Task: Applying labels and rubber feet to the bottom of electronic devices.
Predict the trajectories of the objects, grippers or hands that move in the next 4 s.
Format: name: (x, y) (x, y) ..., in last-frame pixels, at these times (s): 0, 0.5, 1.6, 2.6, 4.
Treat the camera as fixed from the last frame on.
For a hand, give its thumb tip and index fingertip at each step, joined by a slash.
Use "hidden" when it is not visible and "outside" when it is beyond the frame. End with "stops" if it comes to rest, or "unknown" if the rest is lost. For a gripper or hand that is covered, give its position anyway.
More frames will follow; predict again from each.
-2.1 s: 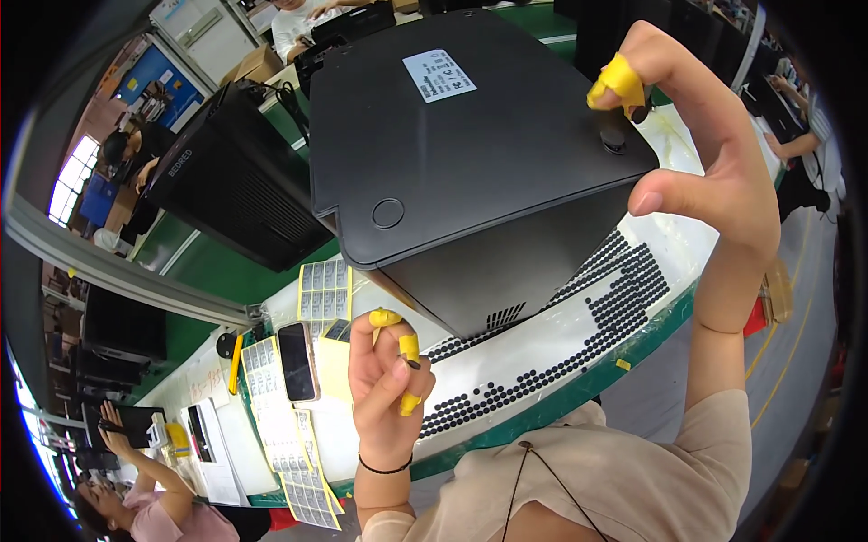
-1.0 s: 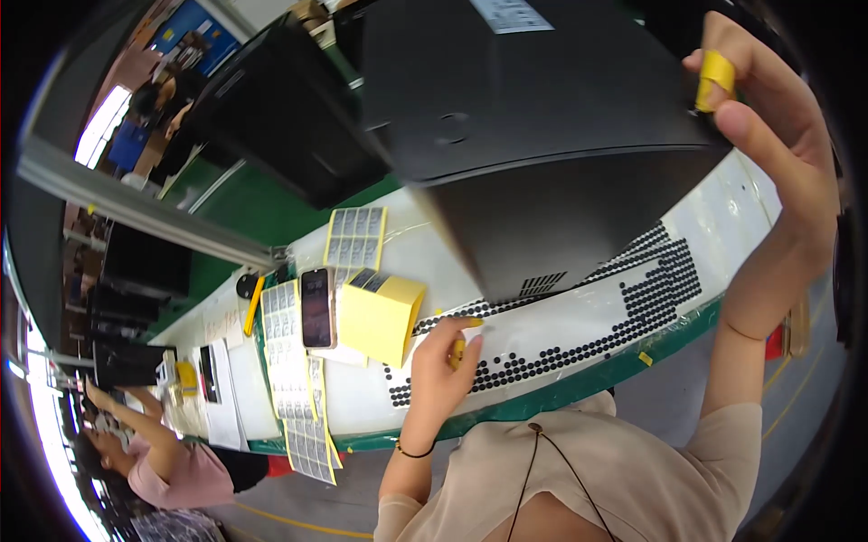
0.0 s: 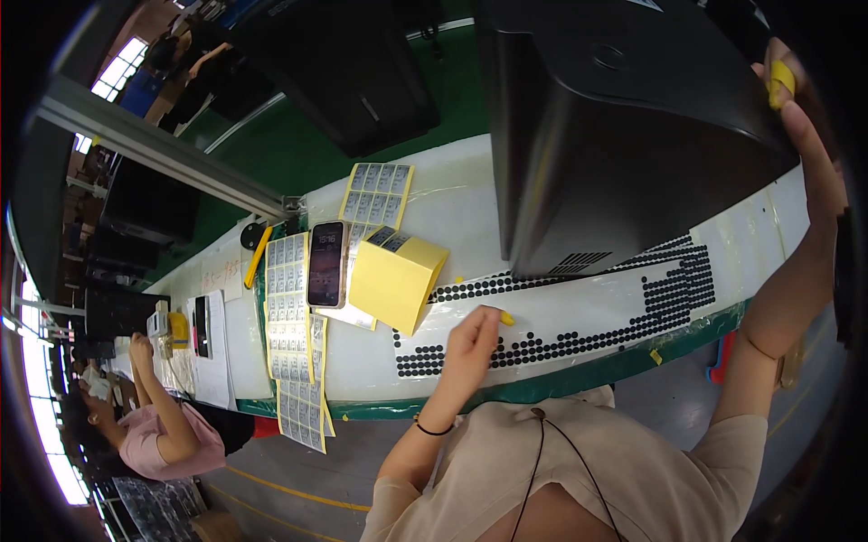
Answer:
black dehumidifier: (624, 129) (627, 136) (638, 120) (664, 82) (648, 79)
round black rubber foot: hidden hidden hidden (781, 153) outside
left hand: (499, 315)/(503, 323) (498, 320)/(506, 325) (515, 343)/(512, 334) (475, 280)/(456, 266) outside
right hand: (779, 101)/(770, 76) (790, 134)/(783, 111) (778, 122)/(766, 102) (744, 196)/(756, 120) outside

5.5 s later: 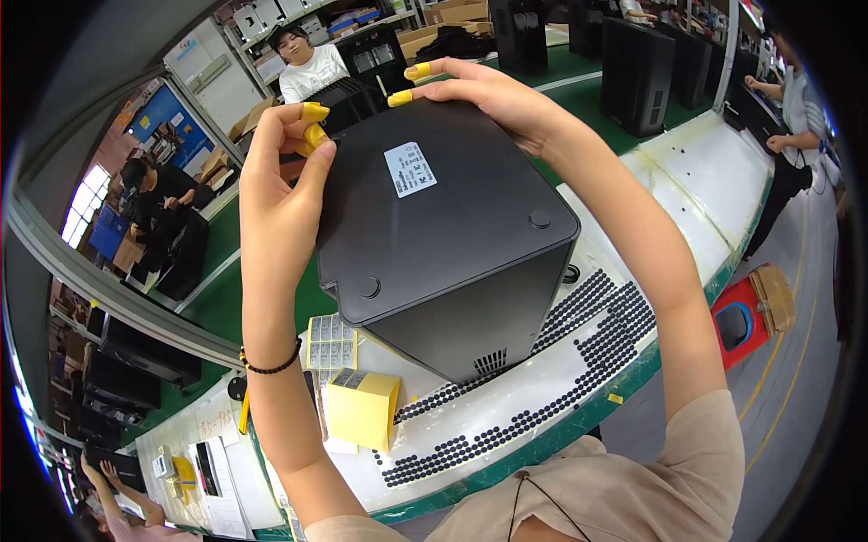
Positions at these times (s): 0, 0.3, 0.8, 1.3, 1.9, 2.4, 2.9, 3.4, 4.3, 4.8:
black dehumidifier: (445, 244) (448, 242) (447, 237) (447, 238) (405, 253) (235, 288) (235, 243) (246, 234) (270, 230) (270, 230)
black dehumidifier: (339, 106) (339, 106) (339, 106) (339, 106) (339, 106) (339, 106) (339, 106) (339, 106) (410, 147) (510, 253)
left hand: (333, 145)/(316, 115) (331, 135)/(321, 116) (334, 128)/(325, 99) (302, 171)/(328, 122) (462, 388)/(480, 382) (381, 332)/(393, 300) (321, 293)/(331, 268) (368, 313)/(381, 298) (373, 210)/(412, 214) (416, 254)/(463, 240)
right hand: (425, 91)/(413, 80) (439, 93)/(419, 66) (439, 94)/(421, 71) (463, 81)/(454, 72) (441, 308)/(461, 162) (193, 311)/(189, 231) (250, 272)/(253, 240) (223, 176)/(235, 160) (447, 64)/(460, 59) (583, 144)/(543, 168)

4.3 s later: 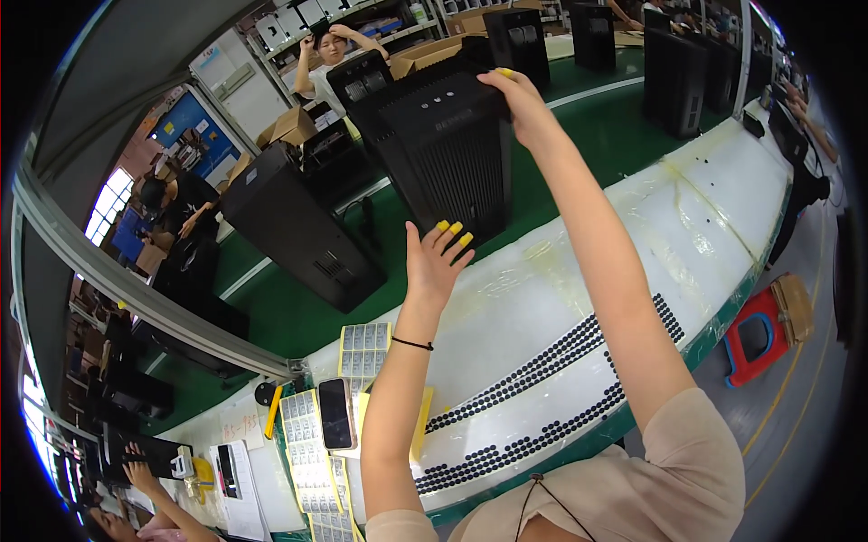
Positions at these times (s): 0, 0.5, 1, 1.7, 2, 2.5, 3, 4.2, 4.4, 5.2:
black dehumidifier: (445, 160) (544, 266) (508, 225) (540, 225) (547, 228) (537, 229) (500, 237) (500, 237) (500, 237) (491, 239)
folded yellow label sheet: (420, 420) (420, 420) (420, 420) (420, 420) (405, 412) (434, 422) (483, 412) (522, 391) (514, 376) (535, 342)
silver product label: hidden hidden hidden hidden hidden hidden hidden (504, 400) (562, 446) (470, 143)
left hand: (409, 222)/(446, 226) (452, 267)/(498, 253) (494, 278)/(442, 236) (386, 373)/(364, 359) (387, 389)/(374, 369) (411, 407)/(391, 373) (454, 412)/(433, 400) (482, 386)/(508, 379) (444, 403)/(467, 366) (482, 353)/(456, 346)
right hand: (481, 78)/(492, 73) (614, 159)/(575, 182) (591, 191)/(577, 178) (583, 230)/(578, 214) (582, 258)/(578, 240) (580, 246)/(576, 235) (627, 301)/(630, 283) (527, 405)/(522, 408) (577, 438)/(587, 445) (463, 115)/(435, 68)

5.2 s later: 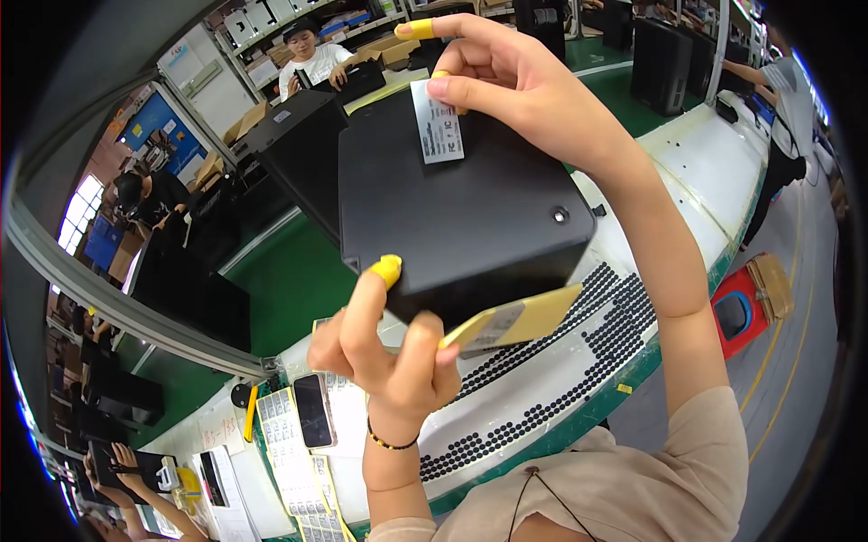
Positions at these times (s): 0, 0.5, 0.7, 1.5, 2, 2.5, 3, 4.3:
black dehumidifier: (461, 217) (483, 281) (484, 291) (488, 289) (491, 289) (493, 296) (471, 230) (464, 236)
folded yellow label sheet: (513, 320) (549, 455) (540, 469) (545, 472) (550, 472) (547, 484) (518, 385) (401, 424)
silver product label: (437, 121) (471, 248) (482, 269) (485, 268) (486, 271) (498, 290) (443, 163) (443, 163)
left hand: (458, 334)/(429, 329) (432, 428)/(438, 437) (421, 420)/(440, 432) (414, 432)/(419, 452) (409, 423)/(422, 448) (444, 490)/(417, 462) (439, 416)/(415, 390) (491, 428)/(473, 398)
right hand: (430, 88)/(402, 44) (453, 205)/(403, 95) (456, 233)/(413, 111) (458, 238)/(409, 123) (470, 234)/(425, 143) (494, 250)/(433, 199) (600, 162)/(547, 121) (622, 317)/(651, 256)

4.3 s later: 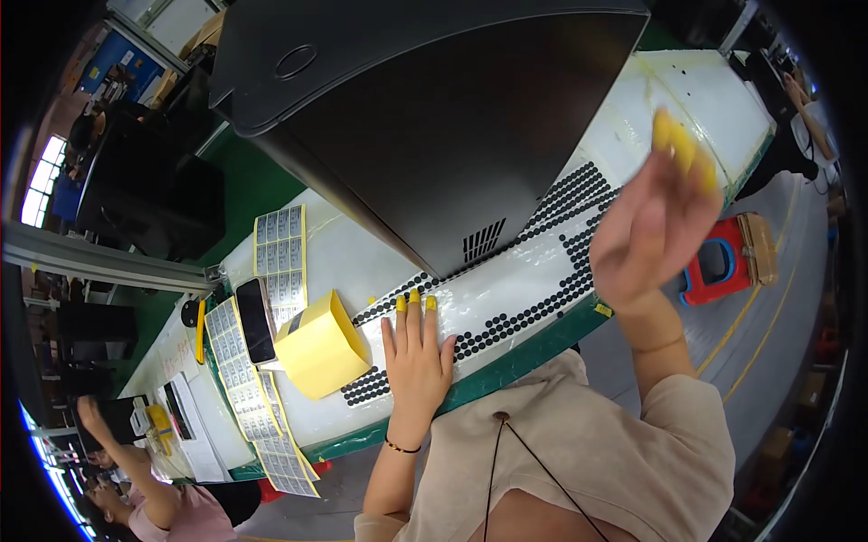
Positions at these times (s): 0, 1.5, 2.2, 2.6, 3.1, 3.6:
black dehumidifier: (427, 122) (427, 122) (427, 122) (409, 98) (426, 97) (427, 100)
round black rubber foot: hidden (677, 111) (552, 12) (576, 39) hidden hidden
round black rubber foot: hidden hidden hidden hidden (291, 207) (341, 123)
round black rubber foot: hidden hidden hidden (636, 8) outside outside
left hand: (450, 338)/(429, 302) (468, 319)/(462, 303) (489, 313)/(478, 305) (431, 305)/(416, 294) (259, 207)/(206, 194) (296, 96)/(272, 72)
right hand: (632, 209)/(680, 132) (654, 107)/(689, 76) (578, 7)/outside (609, 21)/outside outside (648, 1)/outside

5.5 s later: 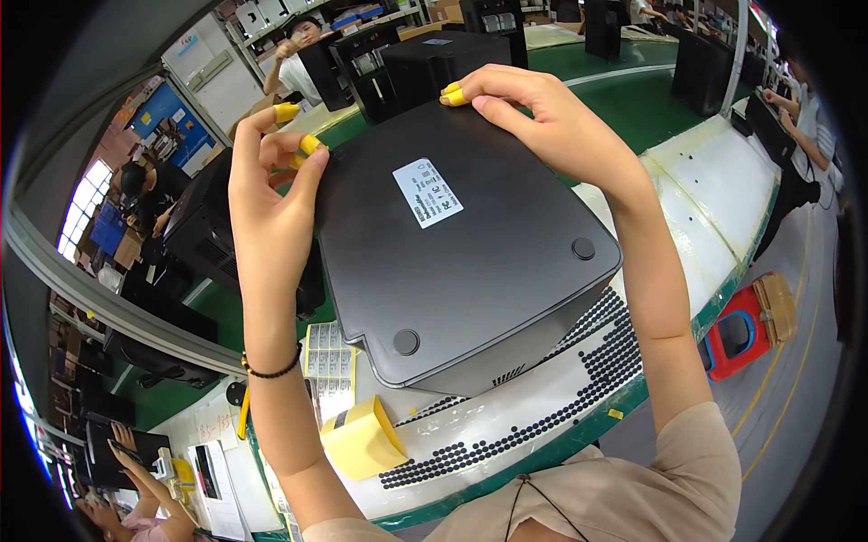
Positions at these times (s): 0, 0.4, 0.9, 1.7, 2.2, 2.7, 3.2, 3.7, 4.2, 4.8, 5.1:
black dehumidifier: (461, 247) (460, 247) (465, 248) (334, 186) (347, 171) (334, 181) (334, 181) (334, 181) (334, 181) hidden hidden
black dehumidifier: (210, 237) (210, 237) (210, 237) (210, 237) (210, 237) (258, 223) (229, 256) (303, 372) (400, 283) (478, 229) (484, 232)
left hand: (321, 152)/(289, 113) (323, 146)/(306, 111) (295, 189)/(296, 148) (432, 268)/(452, 240) (329, 245)/(331, 223) (199, 192)/(208, 202) (179, 306)/(189, 286) (282, 358)/(269, 305) (454, 378)/(312, 335) (338, 428)/(324, 430) (345, 431)/(331, 425)
right hand: (478, 103)/(465, 100) (476, 98)/(468, 101) (500, 104)/(474, 90) (344, 190)/(358, 146) (356, 97)/(355, 93) (383, 178)/(391, 174) (360, 282)/(348, 325) (379, 305)/(367, 320) (486, 239)/(486, 209) (547, 255)/(549, 229) (583, 251)/(590, 232)

